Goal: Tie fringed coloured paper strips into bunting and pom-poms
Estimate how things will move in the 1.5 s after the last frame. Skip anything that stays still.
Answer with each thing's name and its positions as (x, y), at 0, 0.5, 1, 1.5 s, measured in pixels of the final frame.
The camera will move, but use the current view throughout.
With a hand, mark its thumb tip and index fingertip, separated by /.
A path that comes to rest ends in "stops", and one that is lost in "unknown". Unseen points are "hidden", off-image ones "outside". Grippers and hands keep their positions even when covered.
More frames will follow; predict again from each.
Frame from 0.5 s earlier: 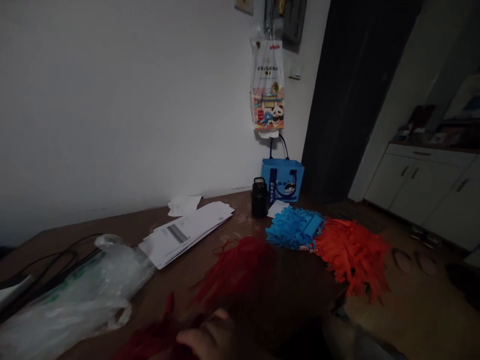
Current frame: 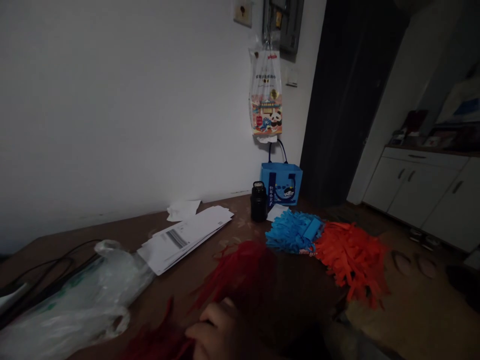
bunch of red paper tassels: (161, 342) outside outside outside
right hand: (193, 349)/(187, 341) (199, 342)/(190, 359) (199, 354)/outside outside

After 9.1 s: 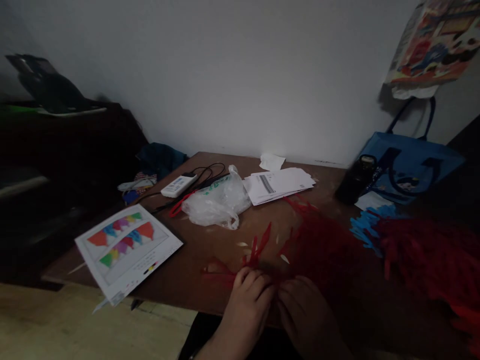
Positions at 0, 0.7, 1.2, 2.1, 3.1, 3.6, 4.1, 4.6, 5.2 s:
red fringed paper strip: (263, 274) (259, 284) (269, 276) (262, 275) (270, 277) (266, 278) (265, 275) stops
left hand: (274, 295)/(282, 293) (216, 285)/(234, 264) (266, 297)/(277, 291) (259, 290)/(261, 291) (272, 302)/(274, 305) (260, 304)/(268, 307) (256, 297)/(264, 296) (265, 301)/(275, 300) (262, 292)/(267, 299)
right hand: (289, 300)/(276, 294) (298, 301)/(282, 293) (307, 315)/(288, 304) (298, 277)/(297, 283) (297, 310)/(283, 299) (306, 298)/(297, 307) (310, 290)/(300, 293) (289, 294)/(286, 306) (305, 290)/(297, 297)

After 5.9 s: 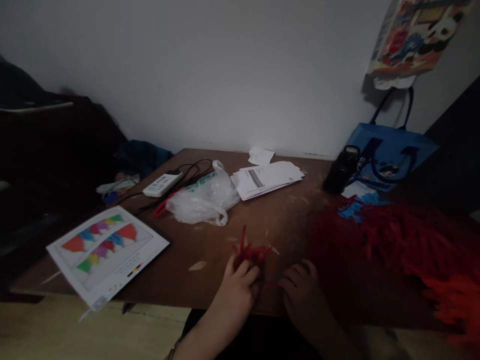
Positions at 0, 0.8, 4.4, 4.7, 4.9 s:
red fringed paper strip: (257, 264) (267, 265) hidden hidden (254, 234)
left hand: (263, 278)/(264, 287) (263, 287)/(272, 288) (220, 188)/(219, 189) (240, 226)/(244, 229) (246, 231)/(248, 235)

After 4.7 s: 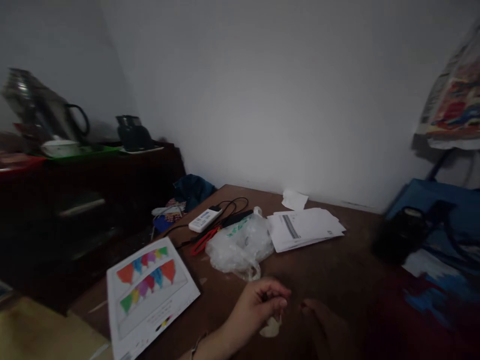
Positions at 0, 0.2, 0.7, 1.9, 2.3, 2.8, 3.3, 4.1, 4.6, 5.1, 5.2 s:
red fringed paper strip: hidden (300, 311) (295, 313) (298, 321) (302, 311) (303, 312) (295, 315) (284, 326) (294, 311) (291, 327) (291, 328)
white plastic bag: (239, 247) (239, 247) (239, 247) (239, 247) (239, 247) (239, 247) (239, 247) (248, 263) (245, 279) stops
left hand: (288, 298)/(288, 299) (295, 308)/(293, 309) (293, 307)/(291, 316) (292, 313)/(294, 321) (280, 286)/(280, 294) unknown

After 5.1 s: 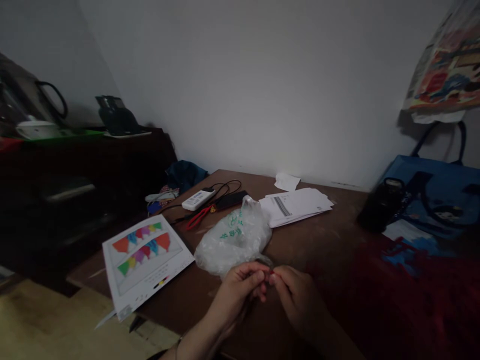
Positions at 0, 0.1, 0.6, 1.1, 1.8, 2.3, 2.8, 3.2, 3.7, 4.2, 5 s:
red fringed paper strip: (274, 275) (273, 275) (273, 284) (279, 291) (276, 291) (277, 294) (274, 296) (272, 294) (273, 294) (275, 295) (313, 275)
left hand: (269, 272)/(269, 272) (268, 273)/(269, 274) (265, 285)/(269, 288) (261, 286)/(265, 286) (261, 290)/(267, 293) (261, 288)/(263, 288) (262, 291)/(262, 295) (259, 282)/(257, 294) (260, 286)/(259, 289) (258, 287)/(257, 293) (267, 274)/(260, 267)
right hand: (276, 275)/(270, 289) (274, 279)/(269, 295) (272, 288)/(270, 303) (270, 293)/(265, 287) (269, 288)/(267, 303) (268, 294)/(266, 303) (265, 298)/(264, 308) (268, 293)/(261, 295) (266, 293)/(261, 296) (266, 296)/(260, 290) (266, 279)/(269, 275)

